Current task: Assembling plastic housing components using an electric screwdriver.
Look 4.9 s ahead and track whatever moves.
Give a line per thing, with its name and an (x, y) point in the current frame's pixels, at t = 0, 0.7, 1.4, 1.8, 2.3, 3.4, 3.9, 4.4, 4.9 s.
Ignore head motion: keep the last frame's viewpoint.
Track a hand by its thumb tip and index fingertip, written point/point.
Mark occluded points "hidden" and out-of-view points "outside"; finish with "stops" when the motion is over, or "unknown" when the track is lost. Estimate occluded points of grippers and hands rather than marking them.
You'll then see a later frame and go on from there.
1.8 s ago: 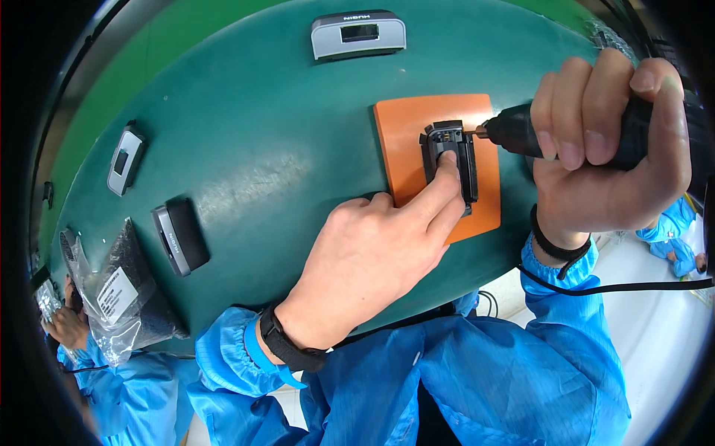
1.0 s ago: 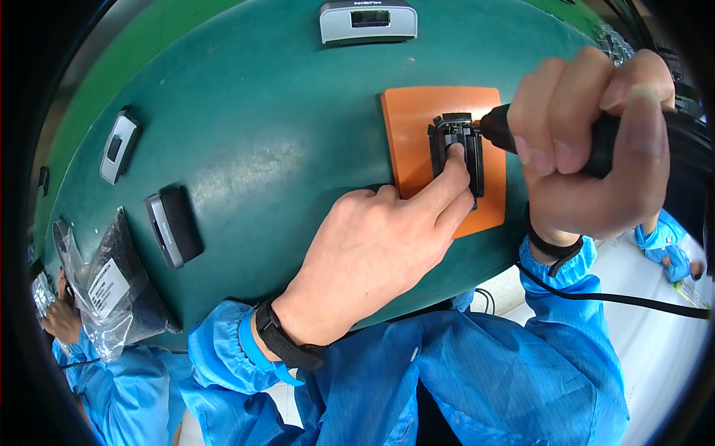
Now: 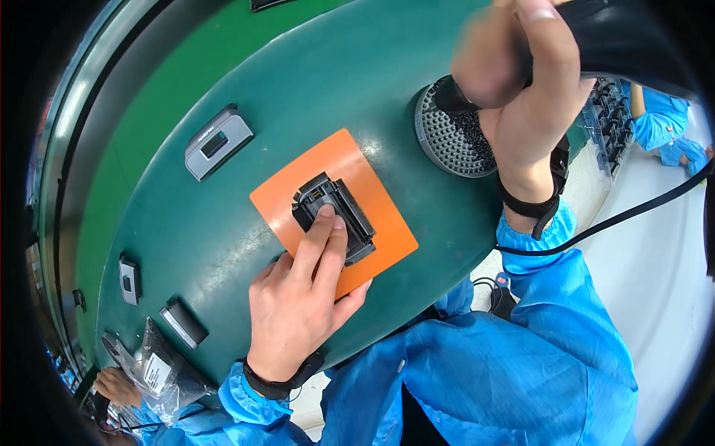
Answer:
black electric screwdriver: (553, 54) (520, 47) (293, 236) (275, 240) (275, 253) (591, 109) (543, 77) (521, 73) (575, 127)
black and silver plastic housing: (334, 219) (337, 218) (352, 201) (347, 204) (349, 203) (341, 210) (331, 220) (335, 216) (341, 209)
left hand: (349, 284)/(336, 227) (354, 282)/(338, 226) (363, 278)/(349, 226) (351, 261)/(347, 234) (352, 262)/(349, 236) (354, 281)/(338, 229) stops
right hand: (550, 1)/(533, 16) (541, 5)/(503, 22) (285, 128)/(206, 198) (260, 164)/(208, 216) (259, 176)/(202, 232) unknown

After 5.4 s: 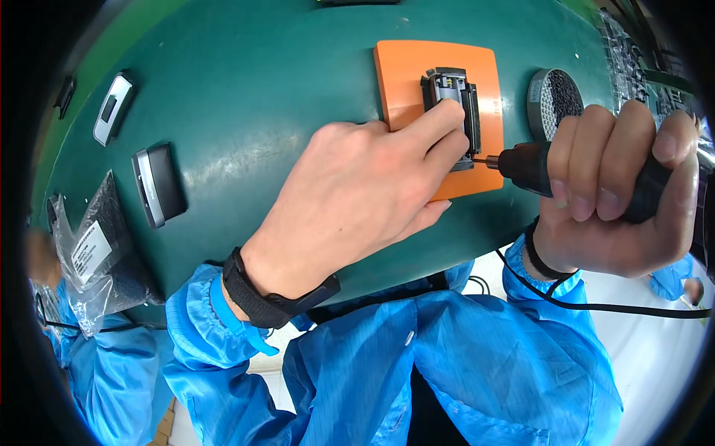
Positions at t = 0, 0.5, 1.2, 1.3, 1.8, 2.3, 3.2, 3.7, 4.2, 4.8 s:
black electric screwdriver: (609, 178) (593, 168) (658, 186) (655, 173) (645, 151) (642, 150) (661, 193) (616, 190) (612, 202) (682, 234)
black and silver plastic housing: (451, 118) (451, 116) (439, 120) (423, 124) (410, 126) (413, 124) (435, 118) (451, 116) stops
left hand: (418, 204)/(442, 135) (418, 203)/(442, 137) (413, 204)/(443, 136) (408, 205)/(438, 136) (412, 205)/(422, 132) (410, 205)/(425, 132) (412, 203)/(436, 134) (425, 201)/(448, 128) (431, 200)/(447, 138) (426, 178)/(438, 129)
right hand: (686, 173)/(664, 162) (670, 153)/(639, 139) unknown

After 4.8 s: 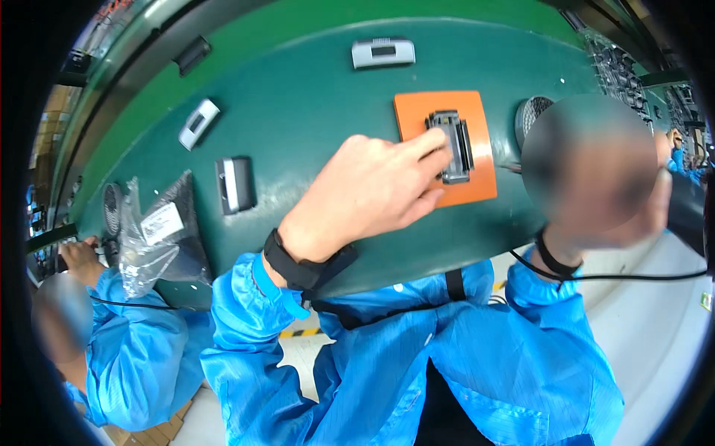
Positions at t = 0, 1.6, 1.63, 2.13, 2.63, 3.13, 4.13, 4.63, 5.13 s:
black electric screwdriver: (626, 184) (599, 243) (599, 243) (593, 246) (589, 252) (605, 258) (612, 136) (601, 133) (601, 131)
black and silver plastic housing: (449, 146) hidden hidden outside outside outside outside hidden hidden
black and silver plastic housing: (383, 52) (383, 52) (383, 52) (377, 55) (414, 65) (451, 150) (432, 155) (421, 156) (425, 153)
left hand: (431, 192)/(436, 156) outside outside (373, 61)/(374, 40) (392, 92)/(396, 68) (409, 168)/(426, 148) (424, 219)/(433, 163) (415, 220)/(422, 164) (417, 217)/(425, 162)
right hand: (666, 181)/(648, 165) (586, 223)/(582, 222) (585, 223)/(581, 222) (575, 229)/(571, 226) (572, 235)/(569, 232) (589, 242)/(584, 235) (623, 123)/(608, 112) (620, 123)/(601, 110) (615, 115)/(599, 111)

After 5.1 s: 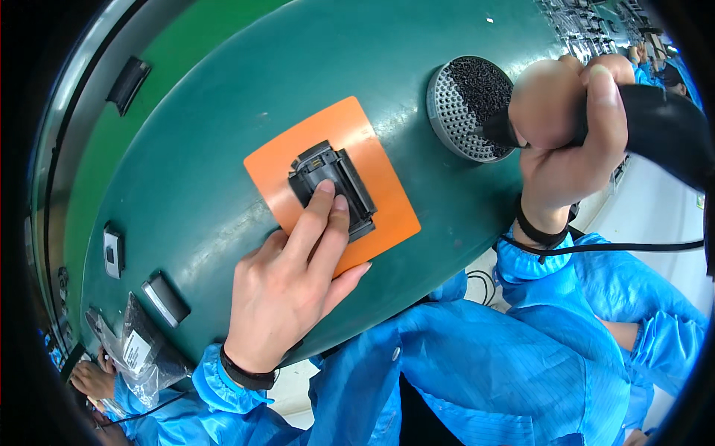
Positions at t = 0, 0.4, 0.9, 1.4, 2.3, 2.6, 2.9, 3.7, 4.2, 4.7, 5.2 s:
black electric screwdriver: (598, 120) (596, 202) (462, 288) (433, 304) (629, 169) (619, 159) (612, 157) (528, 178) (485, 188) (466, 212) (454, 220)
black and silver plastic housing: (333, 193) (363, 175) (368, 172) (366, 172) (338, 189) (335, 190) (338, 189) (373, 176) (370, 169) stops
left hand: (349, 269)/(336, 207) (358, 267)/(349, 206) (362, 267)/(354, 208) (364, 267)/(354, 212) (352, 270)/(345, 207) (353, 269)/(342, 207) (352, 269)/(341, 209) (374, 252)/(352, 213) (369, 235)/(354, 213) (363, 231)/(353, 209) (370, 232)/(354, 211)
right hand: (620, 90)/(593, 85) (707, 204)/(697, 202) (618, 290)/(483, 316) (520, 295)/(429, 283) (667, 149)/(642, 126) (649, 135)/(622, 117) (642, 130)/(612, 115) unknown

